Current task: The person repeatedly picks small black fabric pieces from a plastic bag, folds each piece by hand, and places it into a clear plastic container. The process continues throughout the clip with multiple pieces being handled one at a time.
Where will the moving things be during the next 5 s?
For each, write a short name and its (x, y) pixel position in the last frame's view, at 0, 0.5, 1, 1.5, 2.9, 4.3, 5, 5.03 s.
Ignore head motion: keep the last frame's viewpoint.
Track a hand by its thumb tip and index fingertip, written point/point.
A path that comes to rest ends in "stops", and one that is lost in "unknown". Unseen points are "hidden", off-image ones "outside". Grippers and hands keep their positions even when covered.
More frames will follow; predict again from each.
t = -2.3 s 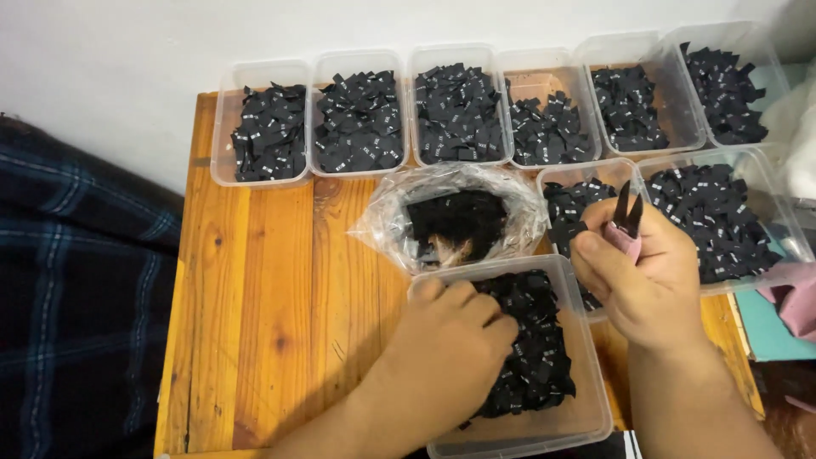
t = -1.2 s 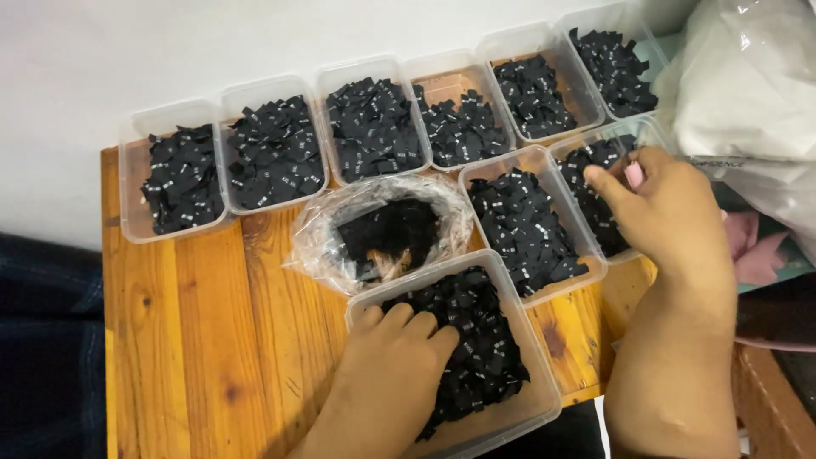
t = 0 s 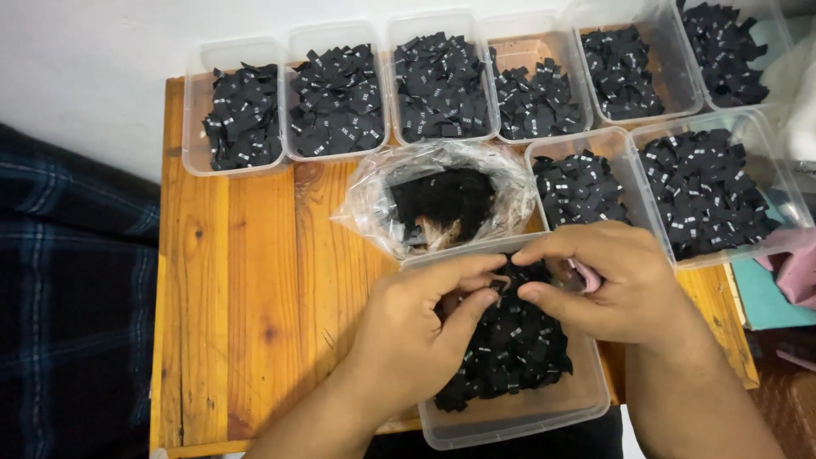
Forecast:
pink-handled thread snips: (581, 273) (564, 276) (568, 271) (578, 267) (542, 238) (537, 232) (526, 267) (526, 267)
small black fabric label: (502, 277) (497, 279) (503, 279) (509, 277) (475, 249) (488, 265) (466, 266) (465, 267)
left hand: (490, 295)/(501, 259) (496, 293)/(503, 243) (496, 290)/(498, 239) (512, 295)/(508, 261) (471, 262)/(471, 262) (478, 267)/(481, 266) (462, 274)/(461, 267) (462, 275)/(462, 269)
right hand: (519, 288)/(520, 259) (505, 276)/(511, 271) (514, 271)/(515, 269) (521, 273)/(520, 270) (489, 249)/(494, 258) (497, 252)/(502, 270) (503, 285)/(480, 255) (503, 286)/(479, 257)

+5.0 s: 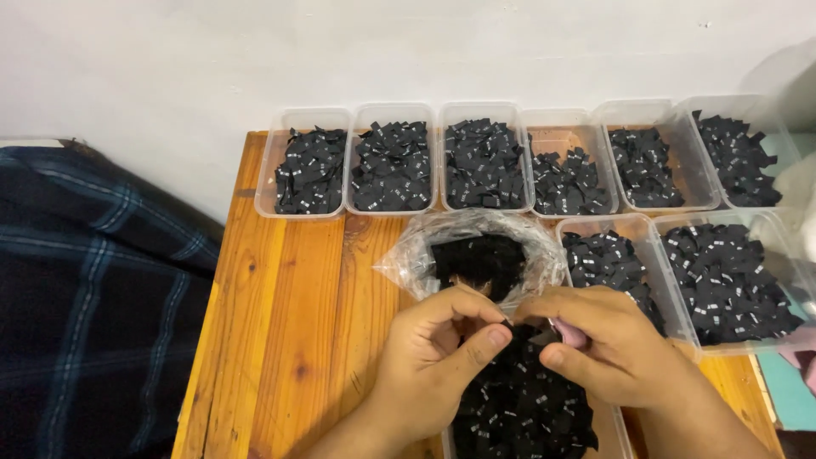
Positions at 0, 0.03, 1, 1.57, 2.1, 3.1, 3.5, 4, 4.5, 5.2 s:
pink-handled thread snips: (561, 333) (561, 333) (551, 353) (550, 350) (559, 338) (542, 323) stops
small black fabric label: (509, 325) (508, 326) (522, 345) (521, 344) (516, 333) (493, 310) stops
left hand: (505, 332)/(504, 326) (506, 333)/(505, 328) (515, 344)/(513, 347) (515, 348)/(514, 352) (507, 334)/(506, 337) (494, 314)/(498, 316) (498, 318)/(499, 317) (498, 318)/(498, 321) (494, 313)/(500, 314) (498, 316)/(506, 313)
right hand: (540, 347)/(516, 317) (540, 348)/(516, 318) (532, 378)/(512, 340) (529, 374)/(508, 342) (539, 358)/(525, 328) (529, 331)/(511, 315) (526, 330)/(506, 316) (525, 330)/(510, 317) (527, 329)/(508, 308) (527, 328)/(511, 316)

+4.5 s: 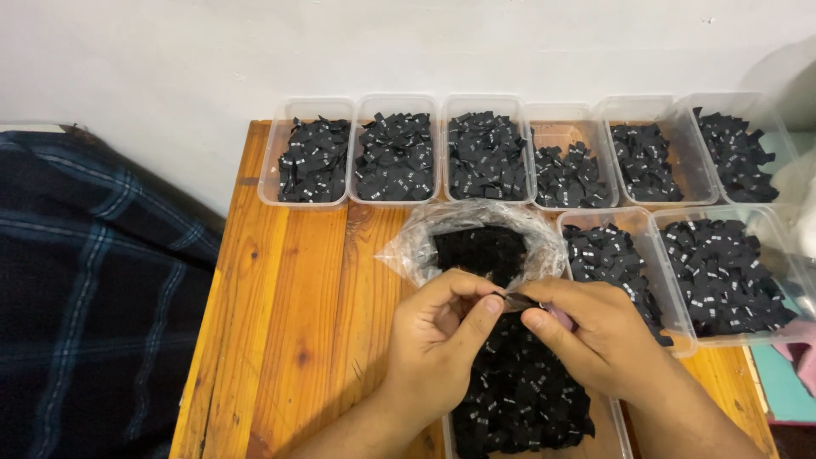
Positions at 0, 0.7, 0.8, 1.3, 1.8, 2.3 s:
pink-handled thread snips: (543, 310) (543, 310) (543, 311) (547, 314) (566, 317) (570, 318)
left hand: (497, 299)/(502, 299) (501, 301)/(509, 298) (501, 301)/(509, 298) (500, 301)/(507, 299) (508, 303)/(520, 298) (509, 310)/(516, 290)
right hand: (529, 316)/(510, 296) (528, 315)/(512, 304) (530, 315)/(514, 304) (534, 317)/(518, 305) (530, 331)/(528, 299) (529, 317)/(530, 304)

